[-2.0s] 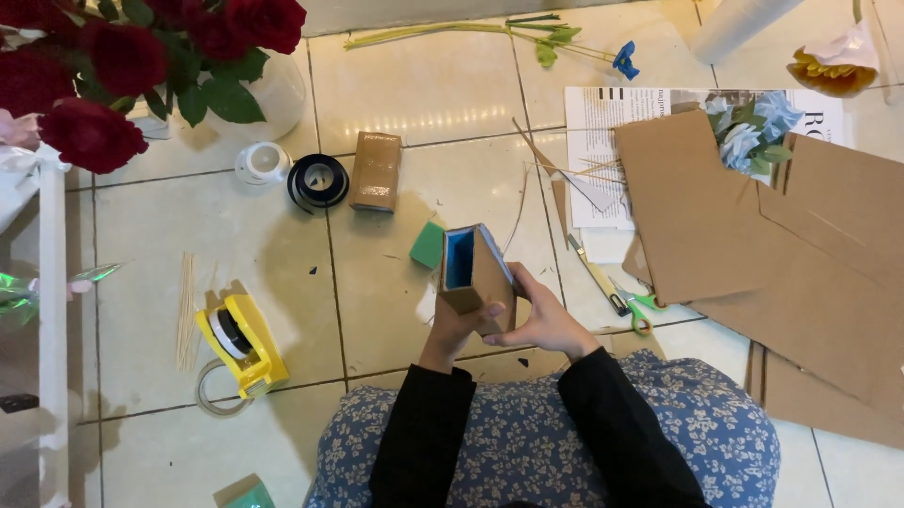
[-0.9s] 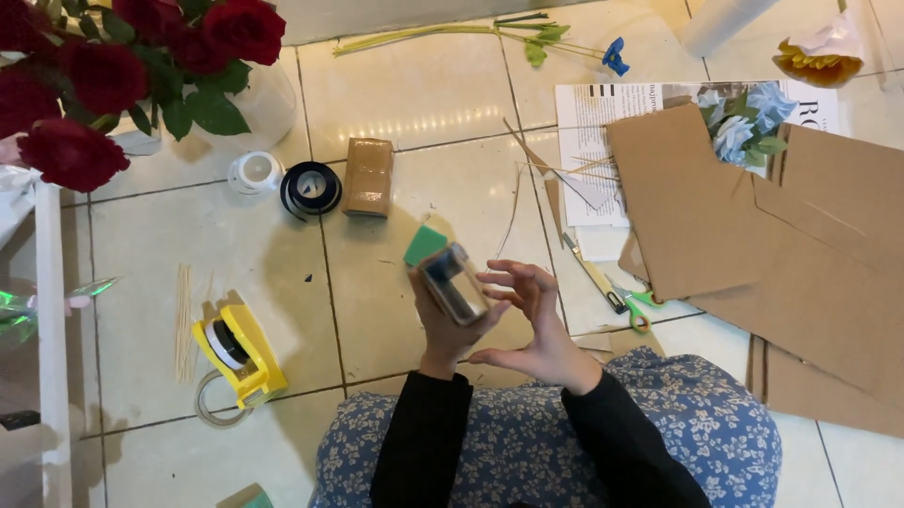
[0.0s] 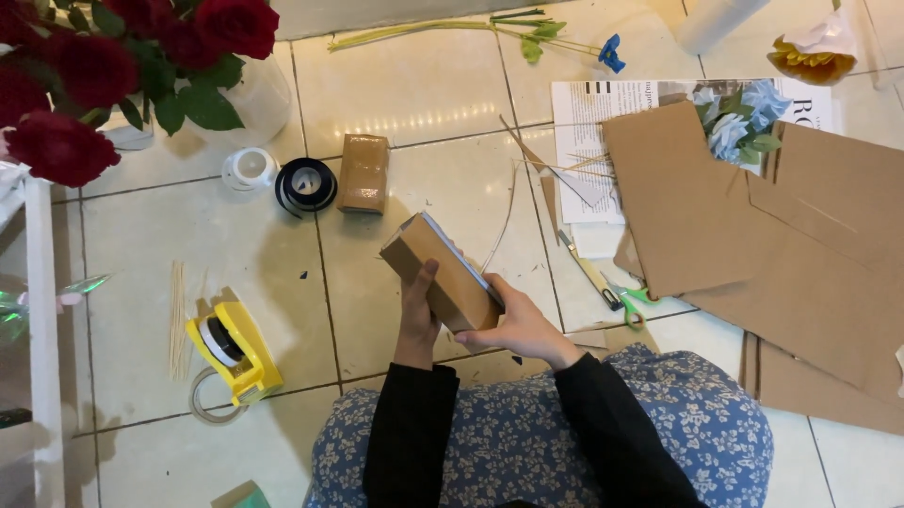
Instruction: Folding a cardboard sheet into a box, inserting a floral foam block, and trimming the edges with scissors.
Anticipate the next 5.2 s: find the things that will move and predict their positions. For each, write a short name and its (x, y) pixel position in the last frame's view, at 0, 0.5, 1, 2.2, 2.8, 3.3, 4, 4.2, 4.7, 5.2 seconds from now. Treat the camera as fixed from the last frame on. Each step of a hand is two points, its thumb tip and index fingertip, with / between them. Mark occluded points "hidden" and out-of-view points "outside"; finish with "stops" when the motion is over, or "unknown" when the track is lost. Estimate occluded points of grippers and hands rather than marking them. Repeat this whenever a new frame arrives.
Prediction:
green-handled scissors: (629, 299) (629, 299) hidden (631, 305) (529, 322) (521, 340) (516, 335) (518, 335) (527, 333) (531, 334)
left hand: (433, 257)/(429, 247) (451, 290)/(438, 241) (478, 285)/(432, 238) (408, 246)/(429, 231) (406, 241)/(427, 231) (398, 242)/(421, 230) (419, 248)/(432, 231) (421, 249)/(430, 231) (426, 251)/(440, 232) (433, 254)/(451, 234)
right hand: (461, 341)/(473, 284) (467, 346)/(470, 278) (590, 282)/(587, 272) (645, 319)/(639, 313) (525, 333)/(520, 328) (519, 359)/(523, 352) (513, 358)/(520, 349) (517, 356)/(517, 344) (523, 364)/(525, 342) (527, 365)/(530, 341)

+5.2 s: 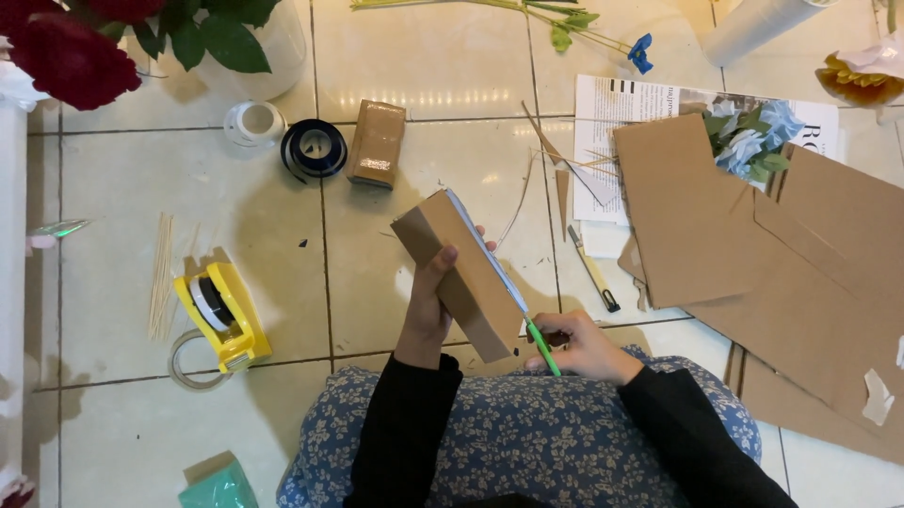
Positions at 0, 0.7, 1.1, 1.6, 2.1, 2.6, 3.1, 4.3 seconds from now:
folded cardboard box with blue printed inside: (460, 274) (463, 274) (472, 279) (474, 276) (497, 274) (512, 264) (528, 206) (520, 202)
green-handled scissors: (537, 337) (539, 333) (544, 333) (564, 337) (573, 274) (568, 276) (586, 268) (656, 246)
left hand: (449, 245)/(465, 226) (454, 249)/(470, 228) (468, 261)/(480, 232) (464, 248)/(473, 244) (454, 248)/(464, 237) (502, 258)/(481, 227) (527, 273)/(477, 218) (507, 333)/(520, 258)
right hand: (526, 368)/(529, 343) (523, 361)/(531, 341) (529, 365)/(538, 340) (552, 374)/(538, 328) (543, 298)/(547, 265) (549, 288)/(563, 265) (570, 268)/(577, 262) (606, 243)/(625, 218)

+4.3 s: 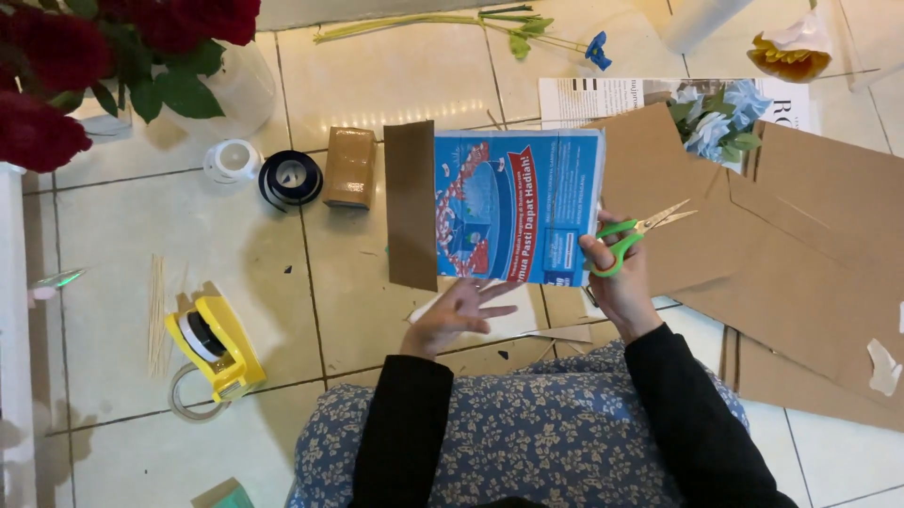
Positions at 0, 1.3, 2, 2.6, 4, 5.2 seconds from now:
folded cardboard box with blue printed inside: (494, 206) (379, 236) (390, 233) (390, 238) (375, 247) (376, 256)
green-handled scissors: (631, 236) (521, 308) (527, 301) (528, 301) (527, 310) (518, 314)
left hand: (494, 336)/(502, 260) (485, 259)/(458, 243) (492, 261)/(470, 243) (501, 268)/(476, 245) (499, 273)/(470, 256) (481, 266)/(445, 254)
right hand: (581, 238)/(598, 212) (506, 333)/(505, 320) (511, 324)/(513, 318) (507, 323)/(511, 307) (505, 339)/(514, 321) (490, 330)/(506, 325)

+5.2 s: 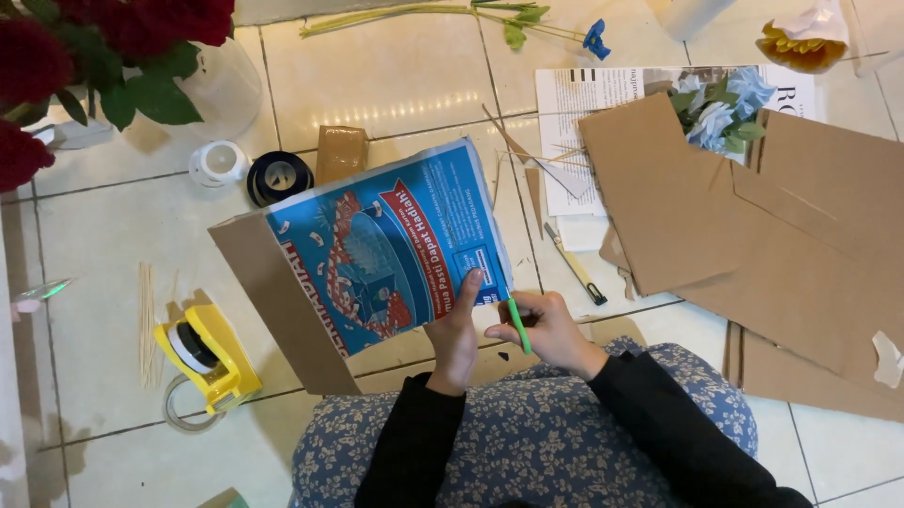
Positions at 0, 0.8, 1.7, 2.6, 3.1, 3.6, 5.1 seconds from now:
folded cardboard box with blue printed inside: (367, 258) (372, 257) (386, 258) (388, 258) (388, 258) (394, 258) (405, 263)
green-handled scissors: (516, 313) (518, 306) (521, 297) (523, 286) (523, 280) (522, 273) (521, 261)
left hand: (476, 267)/(439, 254) (482, 260)/(447, 253) (494, 270)/(457, 258) (503, 279)/(462, 260) (506, 279)/(481, 265) (502, 274)/(490, 269) (500, 287)/(468, 262)
right hand: (487, 331)/(503, 325) (488, 322)/(511, 323) (490, 316)/(519, 323) (489, 303)/(520, 314) (492, 293)/(523, 309) (492, 284)/(517, 302) (487, 275)/(520, 291)

